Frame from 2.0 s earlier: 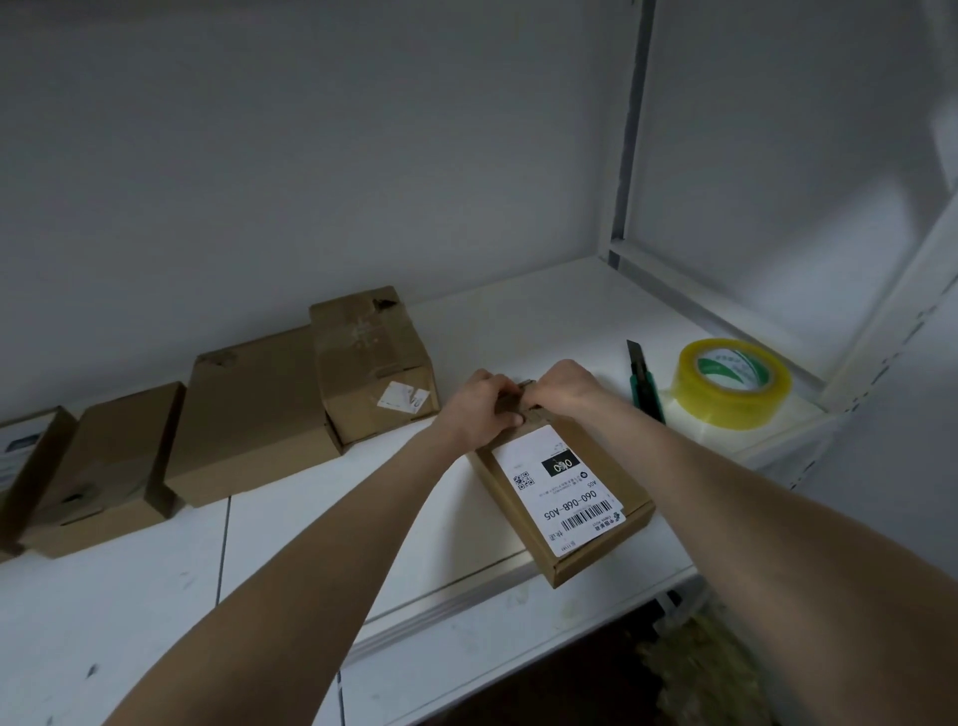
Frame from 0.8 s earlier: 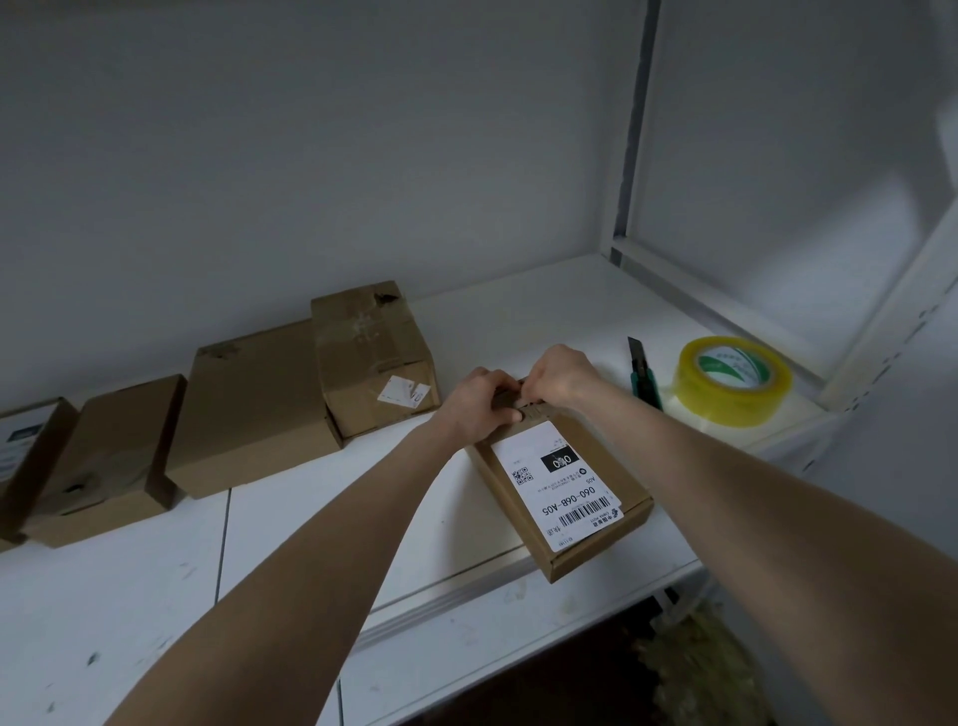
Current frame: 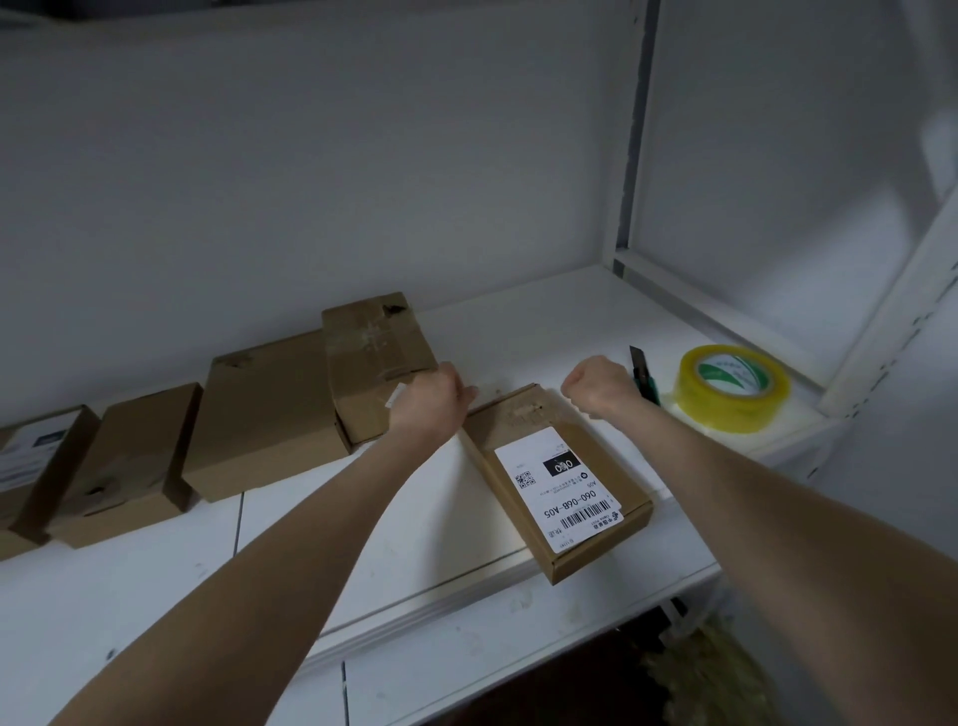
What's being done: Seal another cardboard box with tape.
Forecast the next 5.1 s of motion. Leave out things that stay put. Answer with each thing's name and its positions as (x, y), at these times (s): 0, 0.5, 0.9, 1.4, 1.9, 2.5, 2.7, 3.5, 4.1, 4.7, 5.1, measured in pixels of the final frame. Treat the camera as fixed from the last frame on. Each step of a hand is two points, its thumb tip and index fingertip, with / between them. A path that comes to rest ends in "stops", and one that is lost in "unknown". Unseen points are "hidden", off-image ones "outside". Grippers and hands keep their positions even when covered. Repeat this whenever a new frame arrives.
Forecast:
small cardboard box with shipping label: (557, 479) (545, 429) (553, 413) (549, 363) (547, 338) stops
yellow tape roll: (730, 386) (730, 386) (730, 386) (730, 386) (731, 381) (736, 356) (704, 353) (610, 394) (618, 409) (607, 415) (631, 400)
green utility knife: (644, 379) (644, 379) (644, 379) (644, 379) (728, 370) (812, 346) (705, 349) stops
left hand: (471, 386)/(451, 392) (501, 381)/(496, 395) (577, 444)/(535, 385) (553, 413)/(542, 370) (676, 442)/(655, 393) (680, 358)/(655, 327) (670, 330)/(659, 309) (506, 349)/(514, 363) (516, 359)/(505, 364) (493, 359)/(493, 371) (488, 337)/(492, 345)
right hand: (576, 388)/(567, 394) (586, 365)/(573, 382) (584, 352)/(590, 338) (618, 348)/(617, 329) (706, 410)/(711, 397) (724, 349)/(727, 334) (688, 335)/(696, 348) (573, 367)/(589, 376) (557, 389)/(596, 384) (567, 390)/(586, 396) (579, 380)/(606, 387)

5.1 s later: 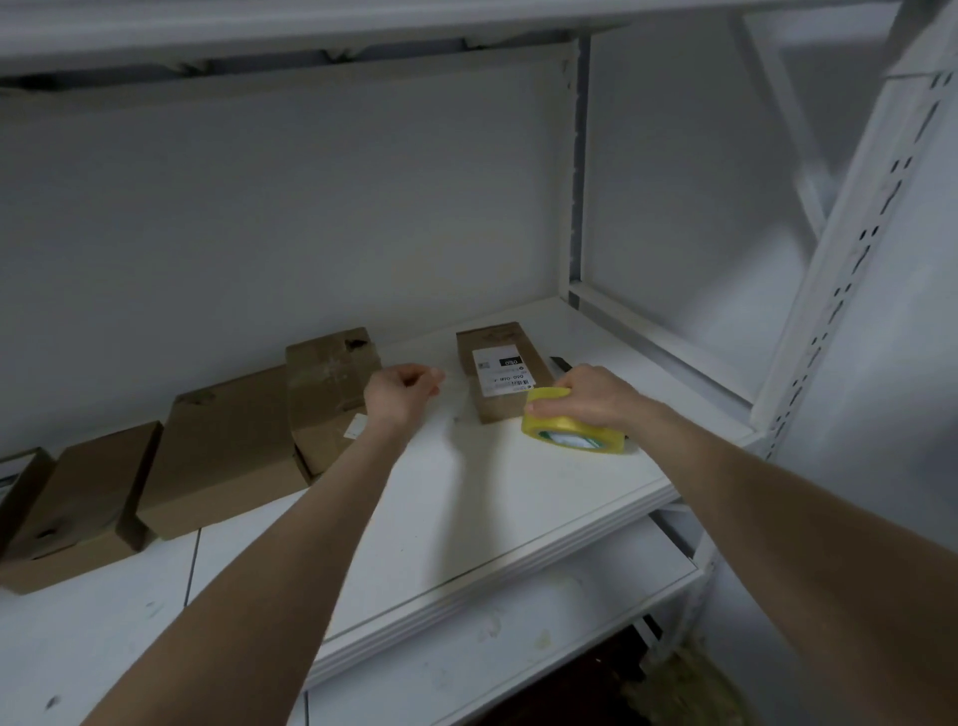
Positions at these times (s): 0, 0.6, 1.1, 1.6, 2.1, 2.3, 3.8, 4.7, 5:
yellow tape roll: (573, 422) (574, 427) (553, 407) stops
green utility knife: (563, 365) (563, 365) (563, 365) (592, 365) (614, 344) (612, 340) (471, 505) (475, 489) (492, 478)
left hand: (438, 367)/(442, 375) (422, 366)/(426, 374) (417, 398)/(421, 406) (427, 402)/(431, 411) (426, 412)/(431, 421) (425, 415)/(429, 427) (440, 440)/(444, 446) (422, 423)/(428, 430) (422, 410)/(427, 418)
right hand: (523, 405)/(549, 410) (525, 400)/(556, 410) (514, 406)/(541, 384) (617, 408)/(618, 401) (613, 390)/(613, 386) (593, 358)/(601, 361) (536, 464)/(526, 453) (524, 462)/(507, 430) (531, 459)/(512, 434)

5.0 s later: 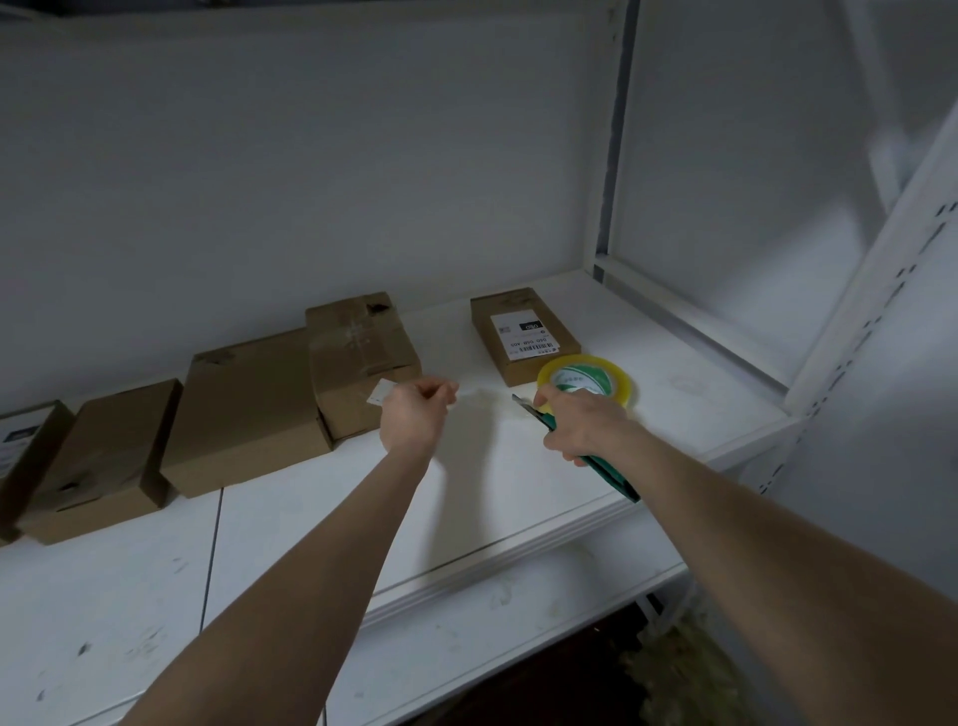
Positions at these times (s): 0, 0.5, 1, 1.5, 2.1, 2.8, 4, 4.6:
green utility knife: (578, 448) (579, 438) (582, 461) (582, 457) (584, 456) (583, 450) (683, 398) (653, 380)
left hand: (450, 378)/(456, 387) (460, 371)/(464, 377) (452, 382)/(458, 393) (449, 389)/(457, 400) (449, 372)/(458, 379) (412, 351)/(419, 354) (502, 357)/(511, 364) (522, 329)/(527, 336)
right hand: (560, 433)/(540, 407) (562, 425)/(546, 407) (556, 445)/(542, 409) (548, 445)/(536, 411) (553, 447)/(535, 402) (560, 437)/(533, 389) (643, 393)/(617, 376) (633, 332)/(638, 343)

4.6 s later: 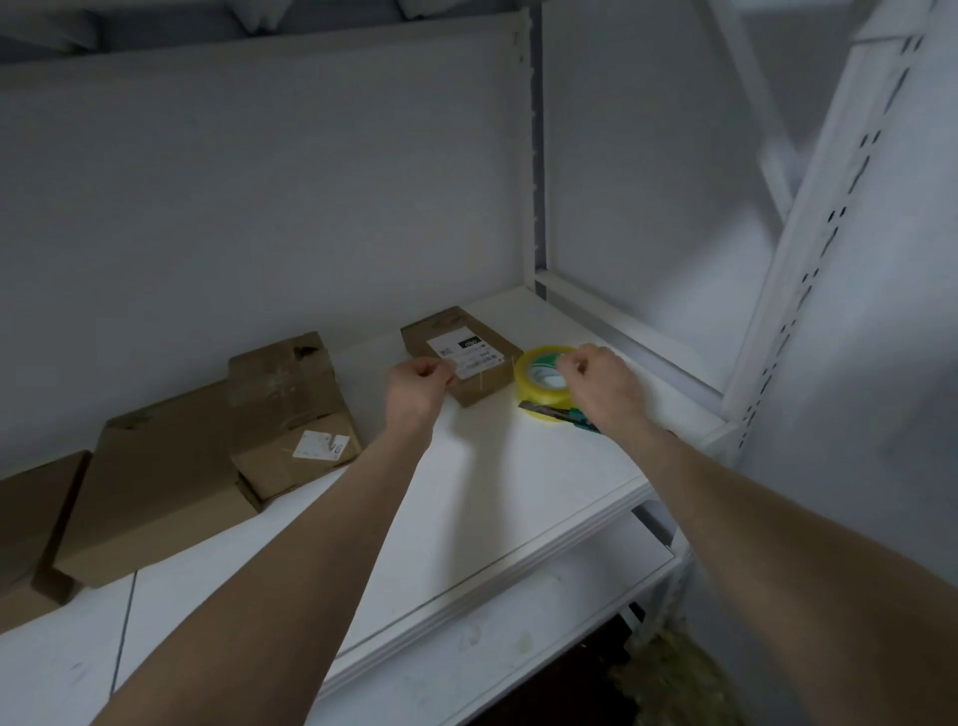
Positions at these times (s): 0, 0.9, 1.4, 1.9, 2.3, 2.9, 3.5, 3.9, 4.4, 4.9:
small cardboard box with shipping label: (464, 353) (463, 351) (450, 369) (468, 472) (472, 504) stops
left hand: (448, 364)/(454, 370) (467, 353)/(453, 332) (440, 401)/(460, 370) (446, 525)/(482, 479) (393, 364)/(384, 369) (422, 403)/(420, 410) (433, 408)/(424, 417) (434, 413)/(426, 419) (438, 419)/(418, 419) (470, 455)/(459, 414)
right hand: (560, 355)/(570, 365) (578, 291)/(570, 305) (558, 281)/(551, 294) (492, 318)/(488, 329) (457, 334)/(466, 336) (494, 393)/(506, 398) (487, 409)/(514, 421) (492, 412)/(522, 403) (495, 420)/(528, 443) (472, 450)/(475, 418)

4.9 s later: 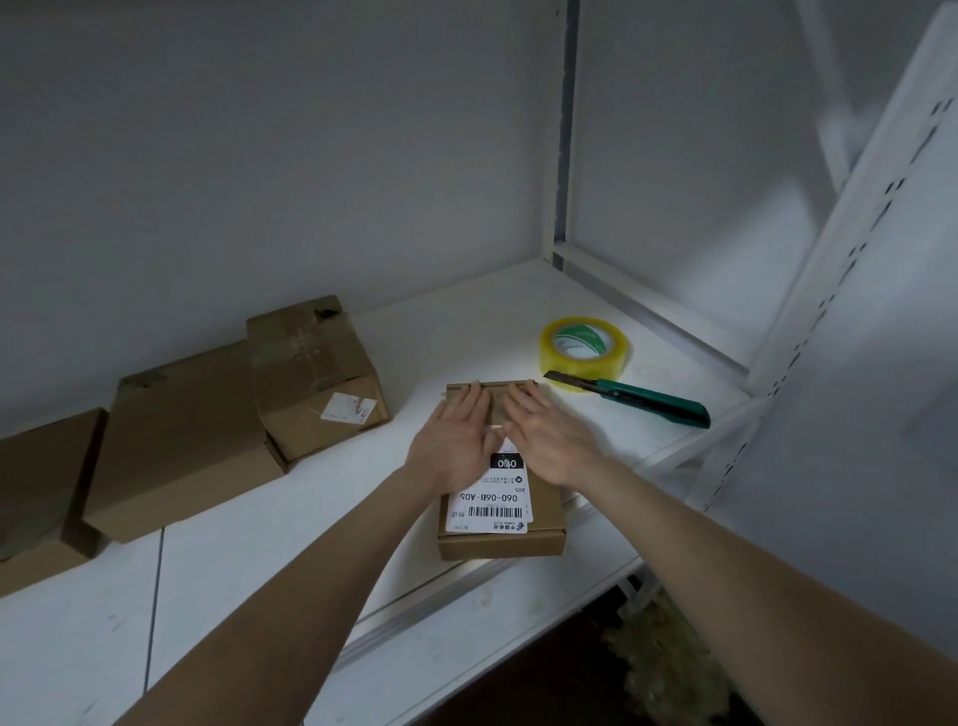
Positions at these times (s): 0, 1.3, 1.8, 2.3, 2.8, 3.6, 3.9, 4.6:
small cardboard box with shipping label: (501, 472) (510, 469) (508, 469) (507, 464) (511, 465) (496, 388) stops
green utility knife: (630, 398) (630, 398) (630, 398) (630, 398) (630, 398) (624, 391) (642, 370) (685, 392)
left hand: (501, 422)/(488, 381) (505, 419)/(453, 386) (501, 420)/(494, 382) (500, 418)/(495, 380) (551, 500)/(537, 419) (507, 364)/(520, 337) (503, 365)/(511, 346) (540, 368)/(531, 366)
right hand: (503, 417)/(504, 386) (524, 403)/(529, 393) (504, 420)/(508, 384) (504, 418)/(506, 379) (526, 397)/(509, 371) (614, 394)/(616, 386) (615, 353)/(615, 374) (597, 378)/(584, 337)

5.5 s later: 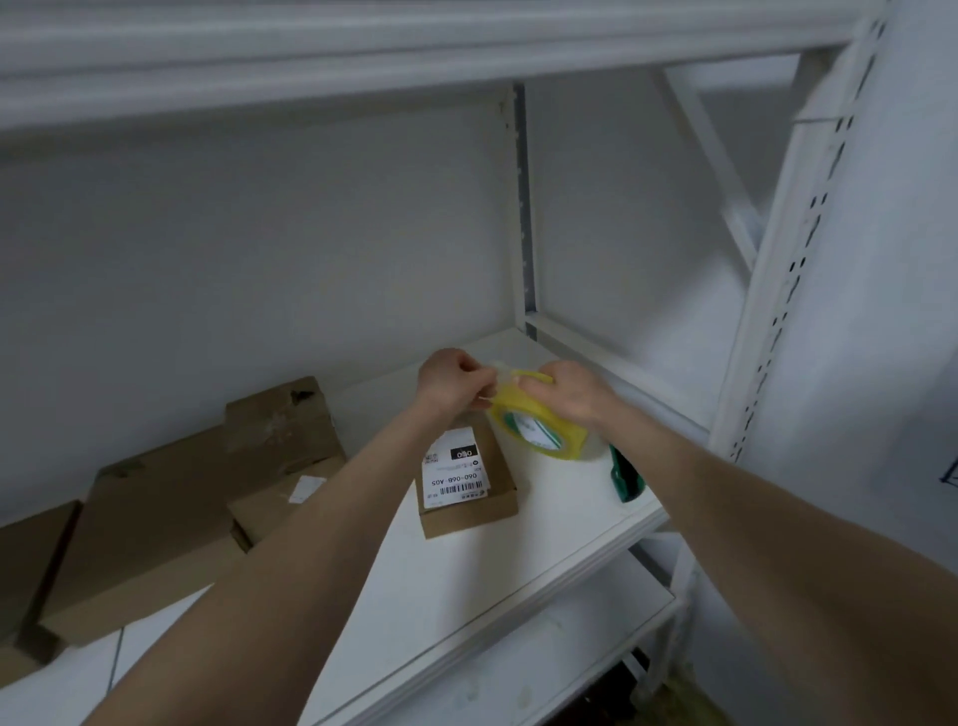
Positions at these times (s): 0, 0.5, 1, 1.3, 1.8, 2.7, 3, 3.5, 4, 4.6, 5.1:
small cardboard box with shipping label: (464, 470) (464, 470) (464, 470) (464, 470) (464, 470) (464, 470) (464, 470) (464, 470) (464, 470) (485, 508) (473, 508)
yellow tape roll: (539, 416) (510, 410) (497, 447) (506, 462) (532, 472) (585, 419) (589, 437) (580, 445) (571, 444) (570, 445) (560, 439)
left hand: (494, 378)/(484, 378) (449, 354)/(444, 363) (428, 408)/(422, 415) (445, 425)/(441, 430) (439, 427)/(434, 430) (393, 388)/(391, 396) (403, 421)/(403, 429) (409, 436)/(408, 448) (416, 450)/(415, 482) (438, 433)/(429, 459) (448, 446)/(440, 460)
right hand: (514, 376)/(537, 400) (491, 341)/(503, 372) (480, 401)/(484, 417) (491, 425)/(491, 433) (489, 404)/(500, 434) (523, 376)/(554, 387) (531, 411)/(558, 404) (518, 431)/(550, 405) (514, 436)/(538, 411) (510, 437)/(534, 410) (503, 431)/(527, 403)

